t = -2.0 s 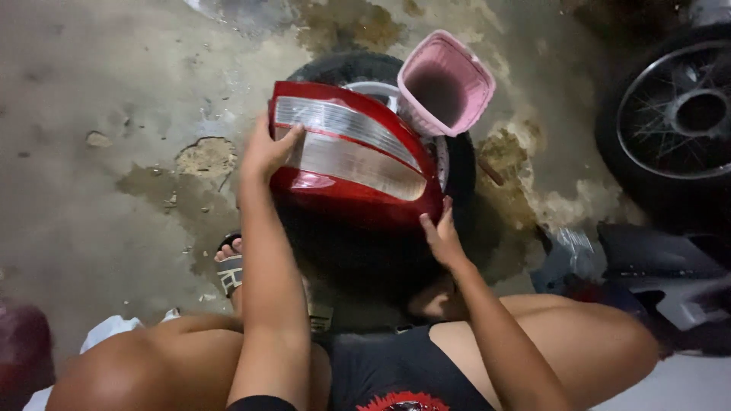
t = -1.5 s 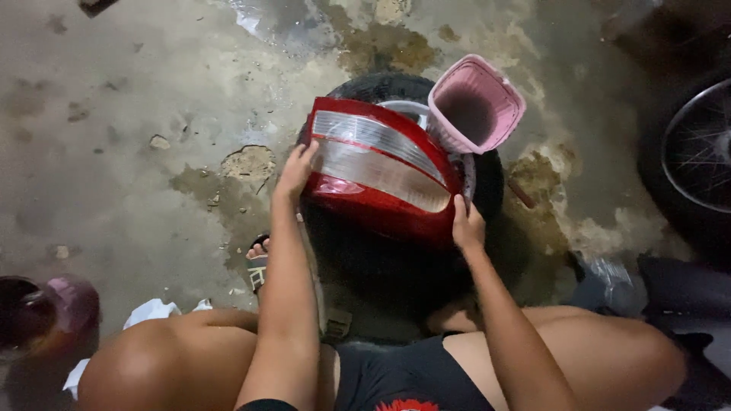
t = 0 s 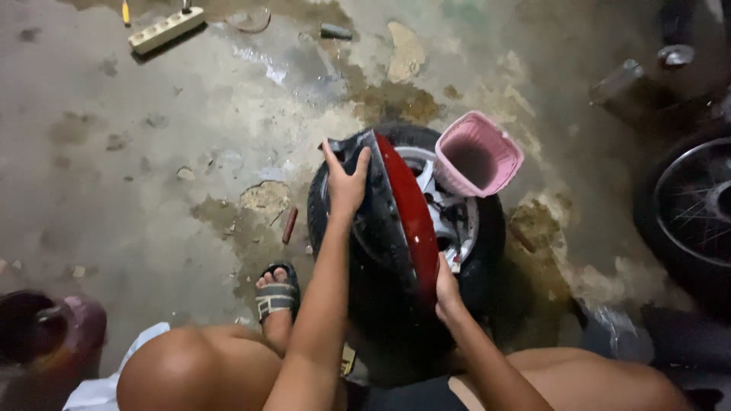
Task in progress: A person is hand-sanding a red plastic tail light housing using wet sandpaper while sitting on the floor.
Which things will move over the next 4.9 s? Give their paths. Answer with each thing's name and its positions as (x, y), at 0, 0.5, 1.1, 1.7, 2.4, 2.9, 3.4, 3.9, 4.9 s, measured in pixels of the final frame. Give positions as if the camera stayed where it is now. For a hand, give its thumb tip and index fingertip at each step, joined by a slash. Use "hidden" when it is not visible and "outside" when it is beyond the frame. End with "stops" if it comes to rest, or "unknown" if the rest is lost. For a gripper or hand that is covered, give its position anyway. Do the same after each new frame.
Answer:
red tail light housing: (394, 223) (390, 219) (385, 200) (384, 209) (394, 240) (394, 214) (390, 216) (384, 207) (392, 235)
small piece of sandpaper: hidden (433, 255) (404, 195) (406, 209) (380, 156) (435, 248) (417, 219) (405, 204) (386, 172)
left hand: (368, 150)/(324, 141) (375, 153)/(345, 139) (357, 147)/(356, 143) (361, 156)/(360, 151) (356, 159)/(362, 158) (366, 159)/(370, 159) (366, 157)/(373, 162) (362, 154)/(370, 158) (356, 156)/(366, 161)
right hand: (442, 252)/(428, 257) (396, 299)/(422, 254) (369, 242)/(386, 193) (373, 260)/(387, 209) (351, 196)/(361, 153) (397, 299)/(415, 245) (381, 268)/(399, 218) (367, 254)/(382, 205) (356, 218)/(367, 176)

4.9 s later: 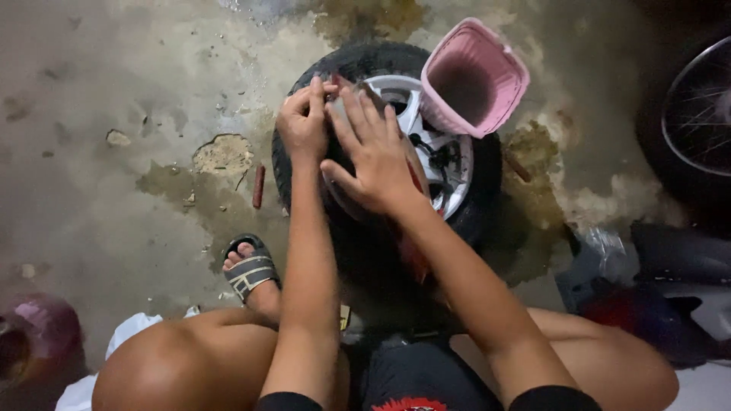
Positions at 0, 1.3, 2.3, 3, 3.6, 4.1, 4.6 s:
red tail light housing: (371, 183) (368, 156) (364, 155) (376, 175) (377, 171) (367, 159) (372, 192)
small piece of sandpaper: (356, 105) (396, 175) (385, 174) (425, 265) (419, 250) (393, 176) (360, 103)
right hand: (324, 170)/(332, 112) (357, 229)/(370, 173) (349, 232)/(362, 175) (396, 306)/(405, 264) (388, 293)/(398, 251) (357, 225)/(370, 171) (323, 158)/(337, 99)

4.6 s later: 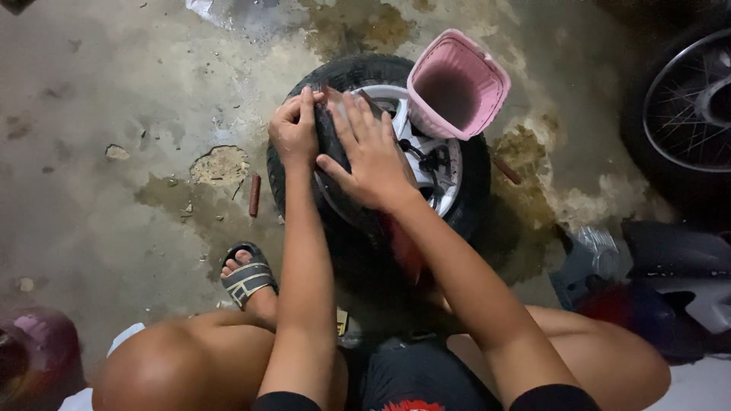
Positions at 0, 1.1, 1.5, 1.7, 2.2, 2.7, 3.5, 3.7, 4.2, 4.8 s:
red tail light housing: (365, 194) (352, 156) (347, 154) (363, 185) (359, 181) (353, 145) (348, 154) (358, 160) (372, 203) (354, 160)
small piece of sandpaper: (352, 108) (371, 148) (368, 145) (357, 118) (355, 129) (366, 158) (373, 152) (391, 178) (349, 95) (379, 143)
right hand: (317, 162)/(330, 105) (333, 201)/(345, 144) (331, 196)/(342, 141) (318, 171)/(330, 115) (319, 181)/(328, 125) (332, 206)/(338, 155) (335, 202)/(351, 146) (350, 228)/(373, 173) (305, 169)/(326, 91) (336, 211)/(358, 142)

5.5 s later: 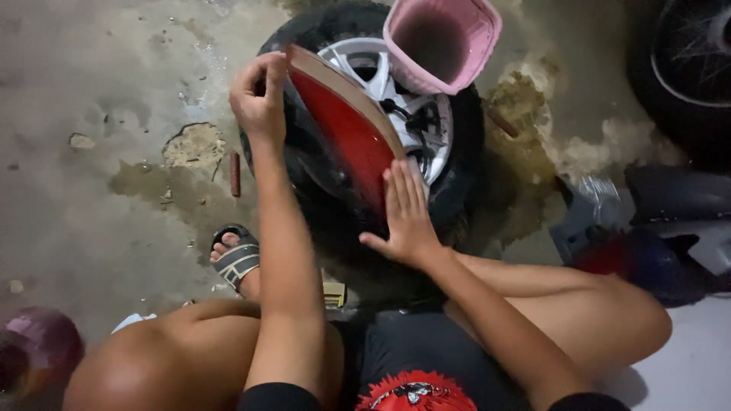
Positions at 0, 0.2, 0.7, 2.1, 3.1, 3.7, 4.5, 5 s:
red tail light housing: (343, 139) (350, 139) (334, 129) (343, 138) (351, 140) (340, 135) (330, 149) (340, 141)
small piece of sandpaper: (408, 174) (421, 197) (360, 98) (418, 184) (417, 236) (337, 105) (341, 99) (361, 170)
left hand: (277, 60)/(285, 61) (296, 60)/(288, 62) (288, 57)/(285, 60) (290, 55)/(291, 57) (291, 55)/(289, 59) (286, 57)/(292, 63) (270, 57)/(280, 71) (271, 63)/(279, 75)
right hand: (359, 234)/(389, 172) (371, 248)/(405, 192) (312, 172)/(339, 98) (363, 230)/(409, 182) (372, 283)/(398, 232) (302, 201)/(304, 113) (306, 169)/(314, 97) (327, 235)/(330, 173)

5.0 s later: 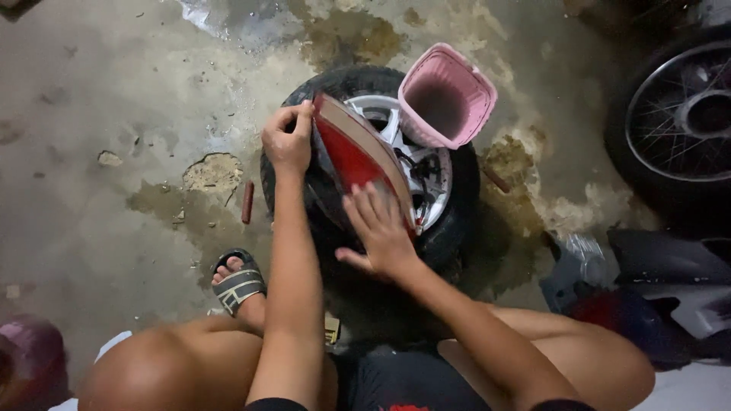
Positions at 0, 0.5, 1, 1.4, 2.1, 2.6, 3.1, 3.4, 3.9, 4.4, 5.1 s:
red tail light housing: (356, 171) (356, 169) (347, 171) (363, 175) (357, 170) (367, 181) (374, 211) (365, 199) (365, 182) (364, 194) (363, 178)
small piece of sandpaper: (372, 199) (380, 193) (371, 182) (402, 218) (361, 164) (402, 264) (338, 112) (354, 134) (414, 253) (348, 128) (405, 261)
left hand: (305, 101)/(310, 112) (308, 100)/(312, 110) (309, 104)/(309, 112) (317, 100)/(318, 110) (314, 104)/(319, 112) (310, 103)/(316, 108) (304, 105)/(320, 113) (321, 109)/(322, 117) (329, 114)/(318, 111) (306, 107)/(320, 108) (300, 107)/(314, 107)
right hand: (335, 256)/(344, 199) (344, 249)/(353, 194) (333, 236)/(346, 181) (367, 267)/(381, 216) (326, 224)/(336, 164) (374, 305)/(376, 264) (307, 170)/(316, 113) (319, 189)/(333, 131) (375, 295)/(399, 251) (313, 194)/(325, 130) (375, 301)/(386, 258)

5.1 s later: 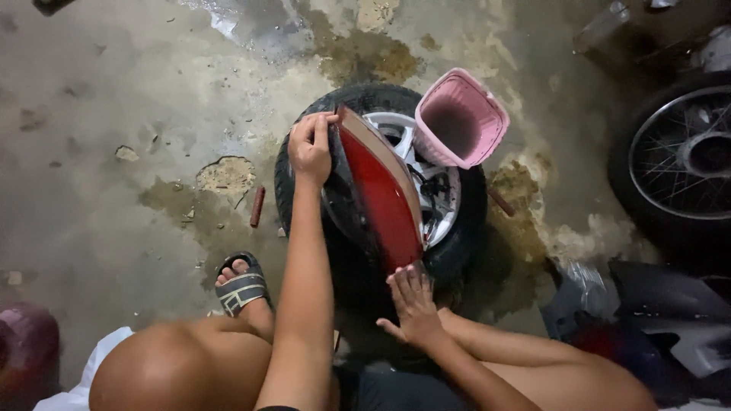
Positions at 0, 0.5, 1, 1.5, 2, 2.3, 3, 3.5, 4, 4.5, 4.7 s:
red tail light housing: (377, 192) (372, 204) (371, 185) (374, 185) (372, 211) (379, 197) (384, 231) (381, 196) (382, 229) (377, 218) (368, 214)
small piece of sandpaper: (410, 277) (374, 158) (377, 199) (396, 209) (366, 155) (414, 271) (360, 124) (418, 269) (362, 136) (392, 169) (376, 161)
left hand: (322, 118)/(335, 120) (321, 119)/(339, 120) (323, 120)/(340, 121) (324, 119)/(342, 120) (322, 121)/(340, 124) (322, 116)/(341, 118) (324, 118)/(336, 121) (324, 118)/(340, 119) (321, 122)/(339, 121) (357, 141)/(334, 130) (336, 151)/(321, 137)
right hand: (376, 315)/(392, 273) (336, 212)/(349, 155) (340, 254)/(354, 198) (356, 254)/(374, 203) (330, 205)/(348, 152) (371, 307)/(394, 264) (324, 177)/(341, 124) (377, 314)/(402, 269) (333, 190)/(344, 136) (386, 171)/(390, 153) (357, 181)/(363, 154)

